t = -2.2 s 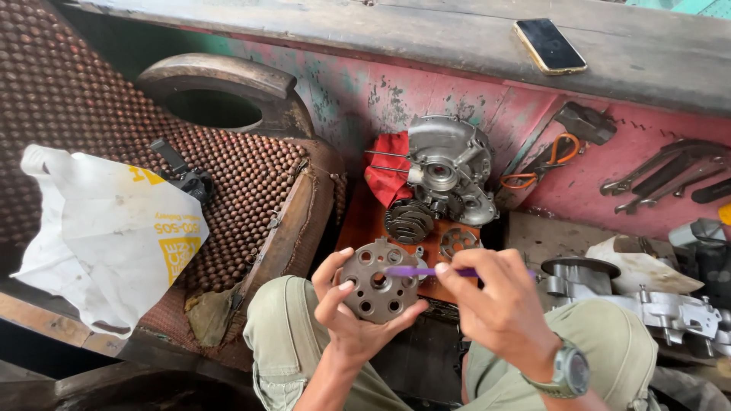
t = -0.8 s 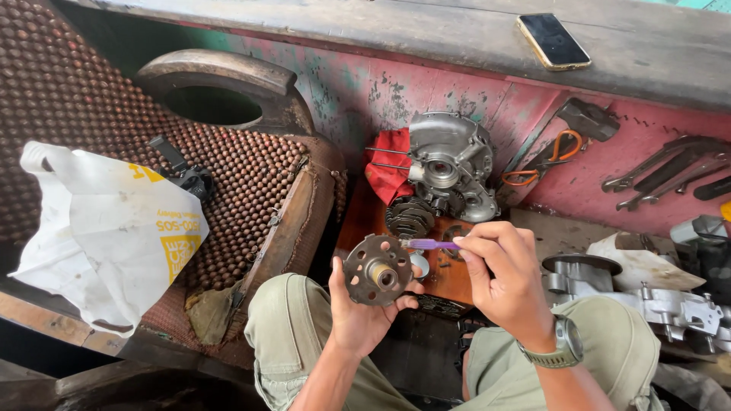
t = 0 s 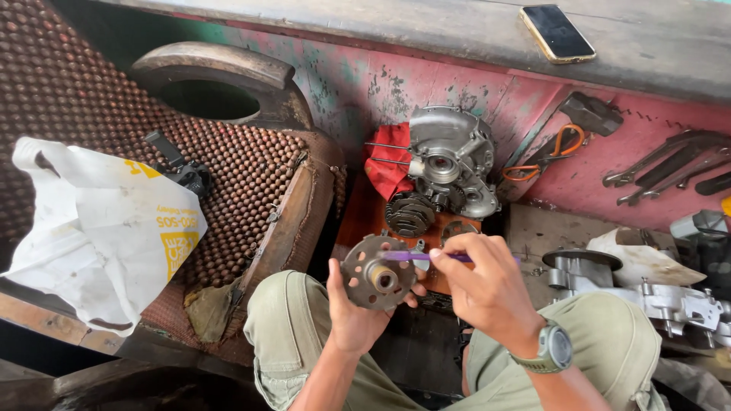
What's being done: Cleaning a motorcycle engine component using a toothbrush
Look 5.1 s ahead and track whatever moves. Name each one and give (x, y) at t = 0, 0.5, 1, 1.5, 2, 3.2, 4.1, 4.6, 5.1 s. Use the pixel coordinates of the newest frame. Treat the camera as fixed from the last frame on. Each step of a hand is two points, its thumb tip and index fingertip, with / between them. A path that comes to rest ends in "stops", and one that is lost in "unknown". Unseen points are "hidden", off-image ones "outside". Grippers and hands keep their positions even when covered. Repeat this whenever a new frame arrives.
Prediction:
round perforated metal clutch plate with shaft: (378, 273) (375, 273) (373, 273) (365, 271) (360, 268) (376, 279) (386, 285) (392, 288) (399, 292)
purple toothbrush: (448, 257) (428, 275) (422, 278) (411, 297) (426, 303) (430, 280) (450, 256) (441, 253) (450, 237)
left hand: (333, 258)/(400, 252) (330, 262)/(396, 250) (327, 264)/(386, 244) (320, 267)/(380, 241) (314, 264)/(376, 240) (330, 268)/(389, 251) (345, 261)/(412, 264) (357, 264)/(421, 264) (365, 264)/(427, 272)
right hand: (452, 263)/(433, 257) (437, 283)/(425, 274) (426, 288)/(420, 281) (421, 308)/(416, 302) (432, 317)/(433, 313) (436, 290)/(432, 282) (451, 260)/(442, 257) (445, 253)/(425, 250) (465, 245)/(433, 240)

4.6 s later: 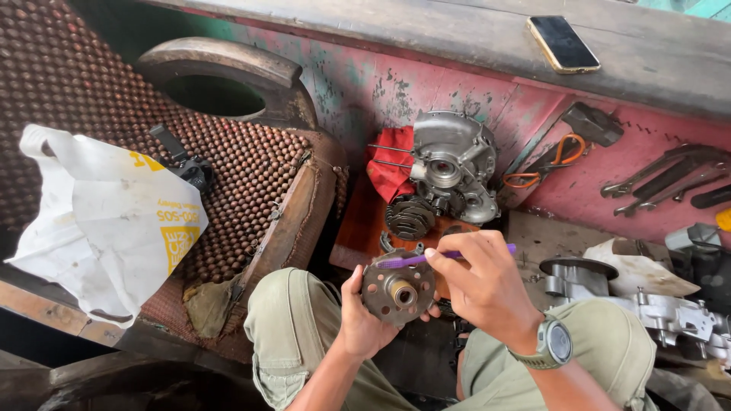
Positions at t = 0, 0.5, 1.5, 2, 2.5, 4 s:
round perforated metal clutch plate with shaft: (397, 288) (404, 292) (404, 298) (407, 302) (404, 260) (375, 254)
purple toothbrush: (448, 255) (458, 239) (443, 241) (436, 246) (461, 229) (443, 265)
left hand: (363, 263)/(426, 265) (371, 263)/(433, 273) (376, 256)/(440, 287) (386, 259)/(444, 300) (379, 222)/(437, 255) (332, 269)/(366, 209)
right hand: (451, 255)/(432, 251) (471, 248)/(441, 242) (450, 249)/(429, 245) (432, 264)/(422, 260) (477, 236)/(447, 234) (443, 267)/(437, 265)

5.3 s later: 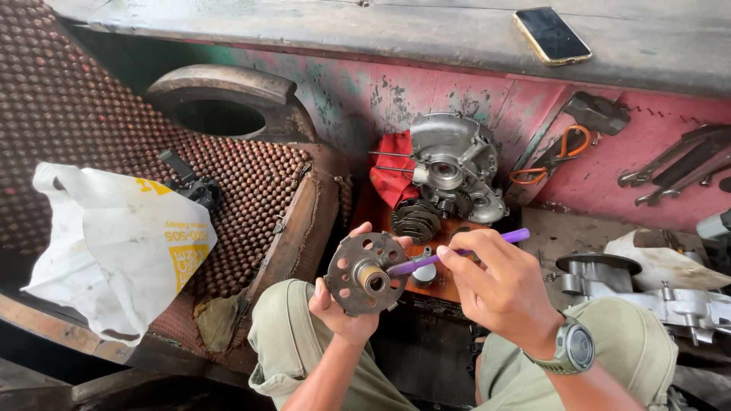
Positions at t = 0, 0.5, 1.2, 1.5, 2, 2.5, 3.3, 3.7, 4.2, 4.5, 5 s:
purple toothbrush: (456, 253) (448, 258) (435, 264) (436, 261) (433, 259) (433, 259) (432, 256) (431, 256) (439, 259) stops
left hand: (323, 281)/(369, 227) (326, 281)/(373, 230) (336, 291)/(376, 231) (336, 291)/(375, 229) (328, 292)/(369, 243) (324, 288)/(367, 241) (331, 294)/(372, 243) (330, 286)/(369, 242) (321, 277)/(372, 238) (330, 283)/(375, 240) (338, 291)/(378, 243)
right hand: (455, 257)/(441, 251) (446, 262)/(436, 256) (435, 264)/(433, 265) (433, 264)/(429, 263) (432, 264)/(429, 263) (434, 262)/(432, 261) (431, 260)/(433, 263) (433, 260)/(433, 258) (441, 263)/(443, 264) (440, 259)/(445, 267) (438, 263)/(446, 269)

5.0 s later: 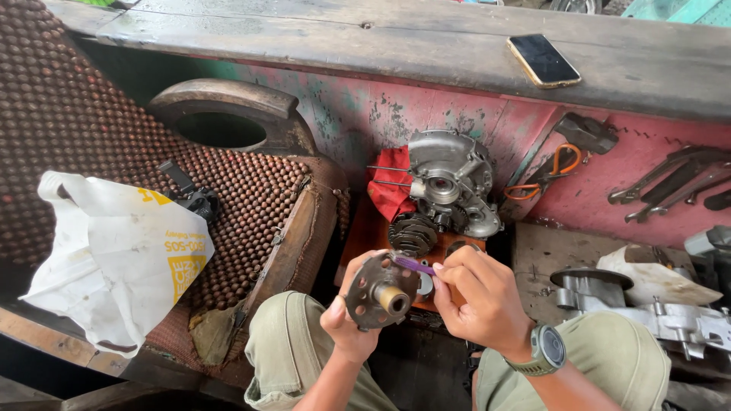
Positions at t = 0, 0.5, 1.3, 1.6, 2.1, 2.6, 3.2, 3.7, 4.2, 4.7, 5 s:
round perforated metal clutch plate with shaft: (380, 291) (373, 287) (387, 290) (391, 291) (372, 279) (395, 283) (396, 286) stops
purple toothbrush: (440, 274) (444, 272) (440, 275) (439, 274) (448, 268) (441, 265) (442, 263) (450, 256) (437, 264) (442, 257) (439, 257)
left hand: (340, 302)/(379, 255) (337, 301)/(374, 252) (344, 299)/(384, 253) (349, 296)/(389, 253) (335, 281)/(378, 247) (355, 281)/(397, 248) (354, 281)/(396, 252) (367, 292)/(397, 253) (377, 298)/(399, 254) (376, 301)/(394, 254) (373, 301)/(391, 252)
right hand: (439, 275)/(446, 281) (442, 273)/(447, 278) (436, 275)/(441, 277) (434, 274)/(440, 275) (442, 268)/(443, 268) (437, 268)/(438, 267) (440, 262)/(444, 268) (451, 258)/(443, 254) (450, 264)/(430, 264) (455, 261)/(432, 259) (454, 260)/(433, 258)

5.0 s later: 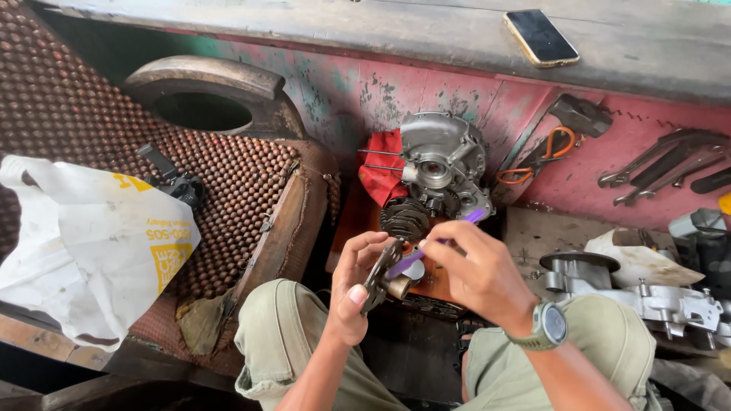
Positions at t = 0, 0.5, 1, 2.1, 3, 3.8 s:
left hand: (366, 291)/(384, 240) (363, 291)/(381, 240) (357, 290)/(379, 238) (357, 288)/(381, 236) (352, 274)/(381, 230) (345, 263)/(385, 228)

